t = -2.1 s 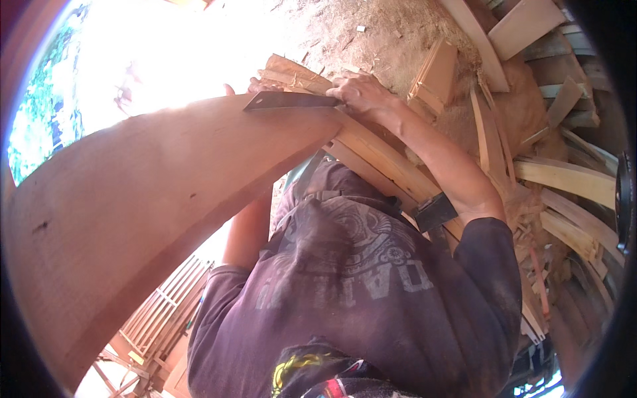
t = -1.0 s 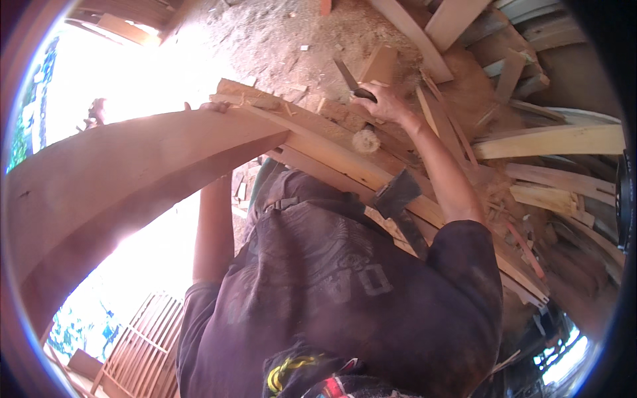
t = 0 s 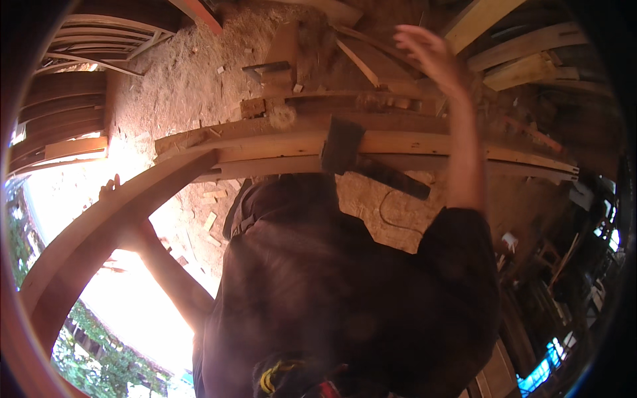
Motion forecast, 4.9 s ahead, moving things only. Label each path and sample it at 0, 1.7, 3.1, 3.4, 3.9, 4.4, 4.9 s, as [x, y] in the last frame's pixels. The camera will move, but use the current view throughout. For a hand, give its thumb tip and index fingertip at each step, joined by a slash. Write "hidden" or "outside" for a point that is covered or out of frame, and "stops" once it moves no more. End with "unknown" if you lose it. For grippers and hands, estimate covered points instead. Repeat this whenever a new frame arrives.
wide wooden plank with tenon: [110, 224] [99, 106] [53, 124] [48, 148] [238, 114] [223, 158] [223, 162]
black pen: hidden hidden hidden hidden [394, 345] [262, 331] [279, 302]
left hand: [99, 212]/[104, 185] [210, 220]/[216, 216] unknown
right hand: [400, 38]/[391, 33] [320, 202]/[322, 196] [367, 237]/[362, 224] [382, 240]/[380, 228] [378, 337]/[379, 341] [263, 326]/[250, 334] [267, 294]/[255, 300]

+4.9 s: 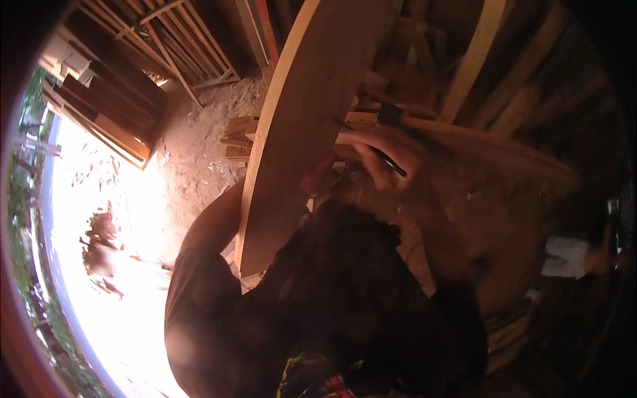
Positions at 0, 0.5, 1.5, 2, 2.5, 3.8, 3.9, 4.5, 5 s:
wide wooden plank with tenon: [299, 129] [296, 126] [302, 187] [293, 196] [259, 204] [273, 231] stops
black pen: [370, 147] [400, 148] hidden hidden hidden hidden hidden hidden hidden
left hand: [300, 135]/[323, 163] [294, 151]/[319, 172] [270, 201]/[286, 208] [264, 230]/[253, 218] [224, 206]/[236, 218] [241, 222]/[263, 238] [242, 221]/[263, 238] [248, 217]/[260, 234] [246, 218]/[253, 234]
right hand: [357, 146]/[351, 134] [385, 139]/[380, 129] [325, 97]/[316, 77] [335, 123]/[343, 109] [380, 225]/[381, 207] [366, 222]/[364, 217] [367, 224]/[366, 221] [356, 234]/[356, 234] [366, 234]/[365, 228]

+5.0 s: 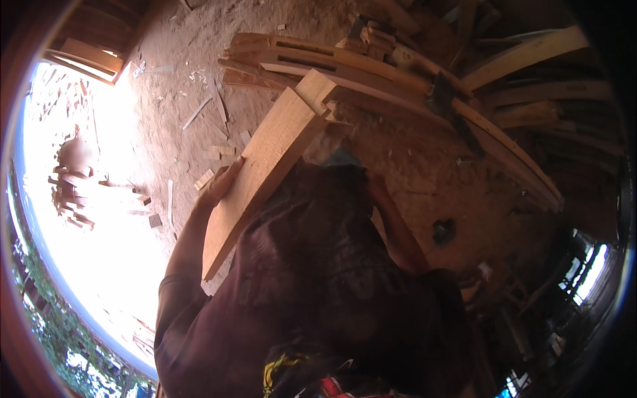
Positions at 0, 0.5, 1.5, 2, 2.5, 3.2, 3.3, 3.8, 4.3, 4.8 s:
wide wooden plank with tenon: [264, 164] [311, 182] [341, 198] [315, 204] [322, 201] [369, 207] [369, 206] [346, 207] [326, 217] [349, 209]
left hand: [239, 160]/[242, 171] [285, 179]/[286, 191] [326, 198]/[335, 201] [300, 203]/[311, 207] [302, 195]/[299, 203] [345, 205]/[348, 208] [344, 203]/[348, 206] [324, 215]/[328, 216] [318, 235]/[320, 236] [333, 221]/[343, 225]
right hand: [360, 183]/[359, 175] [389, 171]/[386, 163] [416, 170]/[409, 166] [392, 179]/[391, 174] [397, 167]/[395, 132] [414, 158]/[407, 137] [415, 157]/[407, 135] [452, 110]/[444, 91] [420, 69]/[405, 59] [442, 85]/[431, 80]

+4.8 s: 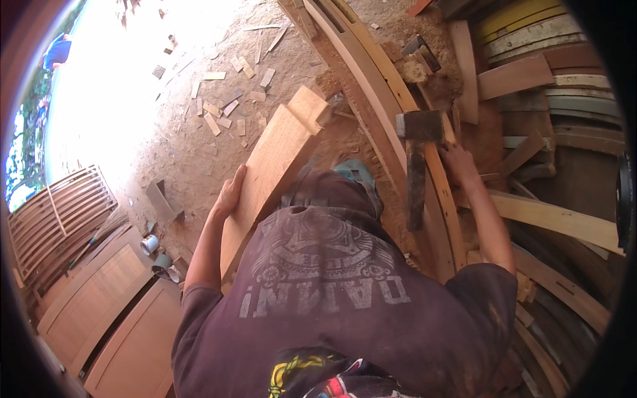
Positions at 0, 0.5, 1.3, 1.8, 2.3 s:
wide wooden plank with tenon: [267, 174] [275, 169] [293, 156] [296, 154] [299, 153]
wide chisel with wooden handle: [448, 151] [468, 175] [372, 154] [371, 148] [367, 145]
left hand: [243, 165]/[251, 184] [253, 155]/[252, 176] [275, 137]/[269, 159] stops
right hand: [445, 161]/[440, 148] [488, 191]/[490, 179] [392, 215]/[398, 174] [387, 178]/[375, 174] [375, 172]/[379, 148]

